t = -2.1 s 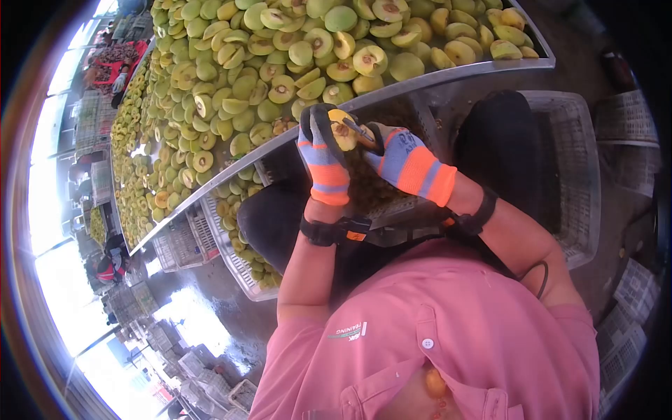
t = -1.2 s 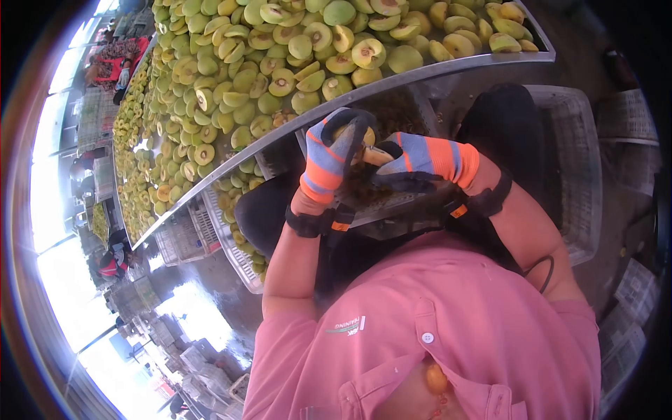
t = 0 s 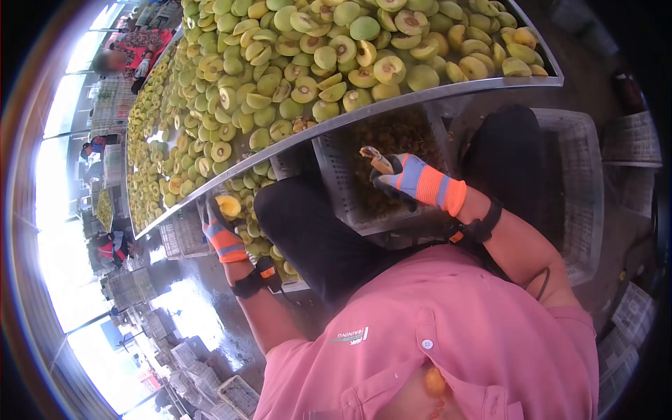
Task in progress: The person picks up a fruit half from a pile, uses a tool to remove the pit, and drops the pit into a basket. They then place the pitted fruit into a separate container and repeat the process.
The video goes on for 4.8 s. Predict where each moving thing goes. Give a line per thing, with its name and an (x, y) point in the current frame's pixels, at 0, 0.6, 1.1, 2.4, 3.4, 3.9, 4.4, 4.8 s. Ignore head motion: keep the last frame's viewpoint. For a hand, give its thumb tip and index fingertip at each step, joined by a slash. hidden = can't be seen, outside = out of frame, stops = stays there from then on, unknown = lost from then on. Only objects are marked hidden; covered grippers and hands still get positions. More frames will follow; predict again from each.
wooden-handled pitting tool: (380, 163) (402, 126) (385, 122) (386, 119) (382, 141) (387, 142) (384, 154) (388, 158)
green fruit half: hidden hidden (330, 113) (366, 137) (366, 129) (371, 126) (374, 137) (380, 145)
left hand: (213, 200)/(220, 195) (271, 97)/(247, 87) (335, 137)/(317, 95) (369, 134)/(366, 120) (358, 122)/(365, 115) (368, 125)/(371, 113) (363, 125)/(373, 122) (379, 129)/(386, 135)
right hand: (376, 181)/(379, 180) (389, 129)/(384, 135) (377, 133)/(368, 138) (374, 138)/(378, 120) (376, 159)/(378, 152) (380, 158)/(388, 151) (375, 171)/(374, 162) (387, 178)/(391, 175)

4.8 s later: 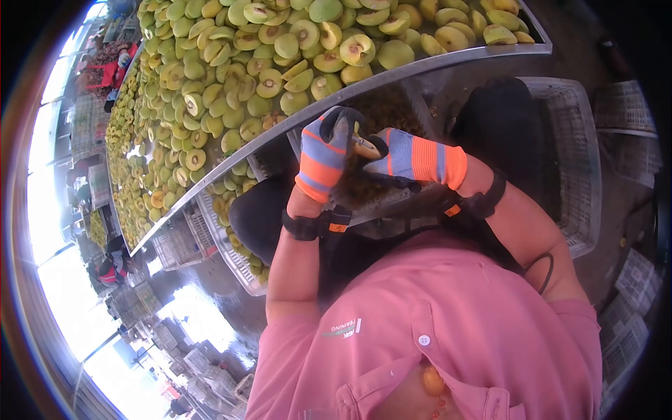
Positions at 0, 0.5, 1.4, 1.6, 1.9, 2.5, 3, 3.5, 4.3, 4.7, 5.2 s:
wooden-handled pitting tool: (364, 148) (372, 163) (361, 143) (359, 137) (361, 137) (363, 127) (352, 129) (353, 133) (364, 167) (371, 170) (366, 158)
green fruit half: (353, 134) (361, 149) (215, 205) (202, 230) hidden hidden hidden hidden hidden hidden hidden
yellow-green fruit half: hidden hidden hidden hidden hidden (234, 102) (324, 119) (333, 131) (346, 144) (346, 148) (218, 195)
left hand: (350, 118)/(359, 122) (359, 133)/(365, 132) (224, 198)/(198, 189) (189, 230)/(188, 221) (198, 195)/(198, 187) (233, 101)/(232, 92) (342, 135)/(332, 114) (309, 110)/(335, 111) (341, 134)/(354, 121) (339, 130)/(352, 121) (205, 187)/(199, 178)
right hand: (365, 171)/(370, 165) (377, 188)/(385, 177) (352, 160)/(363, 164) (347, 152)/(359, 158) (350, 156)/(349, 157) (353, 148)/(361, 154) (349, 151)/(343, 135) (355, 154)/(361, 138) (371, 188)/(374, 198) (390, 188)/(387, 208) (366, 182)/(369, 173)

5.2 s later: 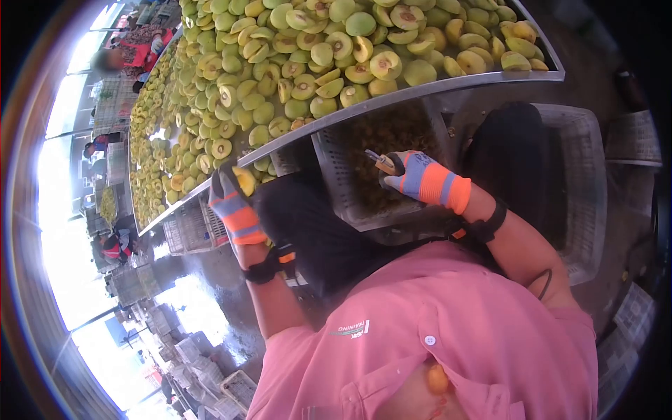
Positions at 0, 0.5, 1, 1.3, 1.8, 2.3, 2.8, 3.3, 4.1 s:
wooden-handled pitting tool: (384, 164) (377, 169) (385, 141) (389, 120) (389, 126) (392, 121) (382, 135) (384, 136) (389, 149)
yellow-green fruit half: hidden hidden (291, 86) (360, 122) (360, 139) (372, 125) (354, 127) (364, 122) (368, 131)
left hand: (232, 171)/(227, 163) (280, 94)/(269, 90) (300, 92)/(282, 65) (374, 132)/(351, 84) (370, 151)/(358, 116) (363, 120)/(371, 110) (346, 118)/(349, 104) (359, 121)/(361, 109) (376, 129)/(379, 119)
right hand: (382, 185)/(385, 178) (379, 187)/(383, 178) (378, 156)/(378, 153) (378, 124)/(377, 138) (379, 143)/(375, 143) (378, 135)/(381, 126) (369, 153)/(369, 144) (377, 154)/(382, 148) (380, 169)/(382, 163)

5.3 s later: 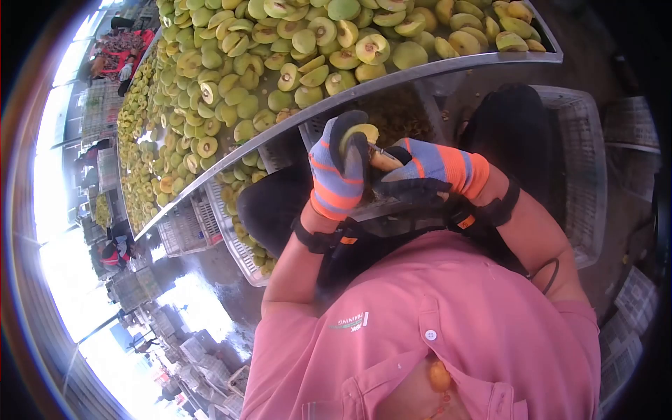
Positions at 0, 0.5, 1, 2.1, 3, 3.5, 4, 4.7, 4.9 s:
wooden-handled pitting tool: (383, 160) (389, 174) (375, 133) (397, 104) (383, 103) (382, 108) (381, 111) (383, 158) (374, 170)
yellow-green fruit half: (359, 140) (377, 149) (261, 173) hidden hidden hidden hidden hidden hidden
green fruit half: hidden hidden hidden hidden (331, 89) (326, 122) (346, 152) (365, 189) (366, 190)
left hand: (364, 138)/(364, 119) (371, 146)/(379, 123) (257, 170)/(245, 160) (383, 59)/(356, 39) (352, 104)/(320, 70) (344, 137)/(310, 115) (364, 169)/(338, 131) (363, 143)/(360, 140) (361, 142)/(360, 140)
right hand: (382, 188)/(378, 193) (394, 194)/(382, 212) (367, 151)/(363, 156) (390, 119)/(380, 121) (371, 114)/(373, 120) (381, 136)/(376, 151) (384, 133)/(370, 130) (372, 177)/(362, 162) (371, 193)/(360, 172)

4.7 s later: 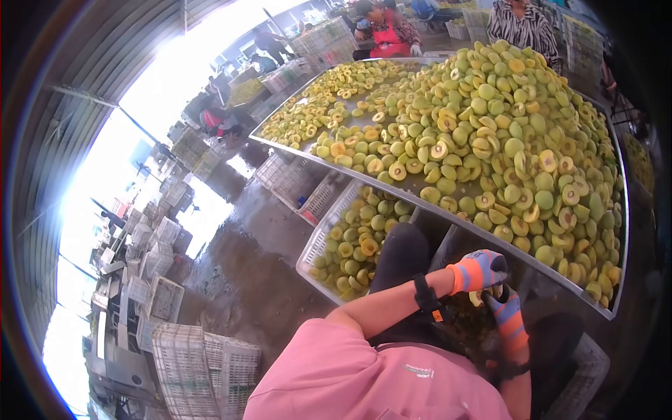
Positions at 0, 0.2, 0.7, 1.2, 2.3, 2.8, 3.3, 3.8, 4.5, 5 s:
wooden-handled pitting tool: (498, 291) (489, 291) (504, 275) (502, 273) (496, 276) (503, 270) (510, 270) (504, 271) stops
green fruit half: (478, 296) (471, 298) (487, 279) (404, 184) hidden hidden hidden hidden hidden hidden
green fruit half: hidden hidden hidden hidden (484, 261) (479, 264) (499, 260) (492, 267) (489, 252) (498, 256)
left hand: (503, 274)/(500, 272) (497, 274)/(494, 272) (495, 279)/(499, 272) (400, 175)/(403, 176) (497, 265)/(501, 261) (492, 250)/(492, 254) (498, 257)/(504, 248) (497, 258)/(501, 258) (493, 254)/(497, 241) (498, 245)/(505, 246)
right hand: (484, 294)/(486, 283) (477, 301)/(481, 286) (492, 281)/(489, 276) (494, 277)/(490, 275) (490, 275)/(484, 277) (492, 276)/(491, 274) (499, 269)/(501, 264) (494, 273)/(496, 267) (493, 275)/(492, 267) (491, 278)/(488, 275)

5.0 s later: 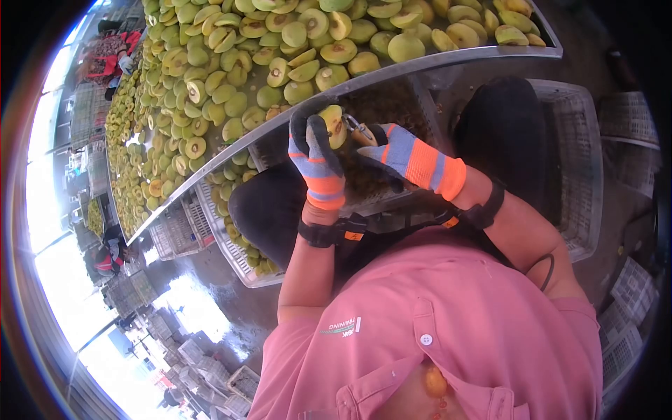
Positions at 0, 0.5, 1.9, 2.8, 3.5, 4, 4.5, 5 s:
wooden-handled pitting tool: (362, 134) (366, 132) (366, 141) (366, 144) (367, 138) (366, 135) (373, 128) (376, 134)
green fruit half: (332, 126) (345, 121) (351, 129) (355, 137) (354, 135) (354, 128) stops
left hand: (316, 117)/(329, 104) (337, 120)/(339, 104) (340, 118)/(348, 110) (345, 120)/(349, 113) (347, 116)/(350, 112) (342, 112)/(352, 107) (351, 124)/(344, 106) (356, 122)/(355, 106)
right hand: (356, 155)/(351, 149) (358, 151)/(354, 147) (360, 158)/(361, 149) (359, 164)/(359, 156) (364, 157)/(370, 147) (364, 156)/(369, 147) (366, 147)/(364, 137) (365, 150)/(367, 155)

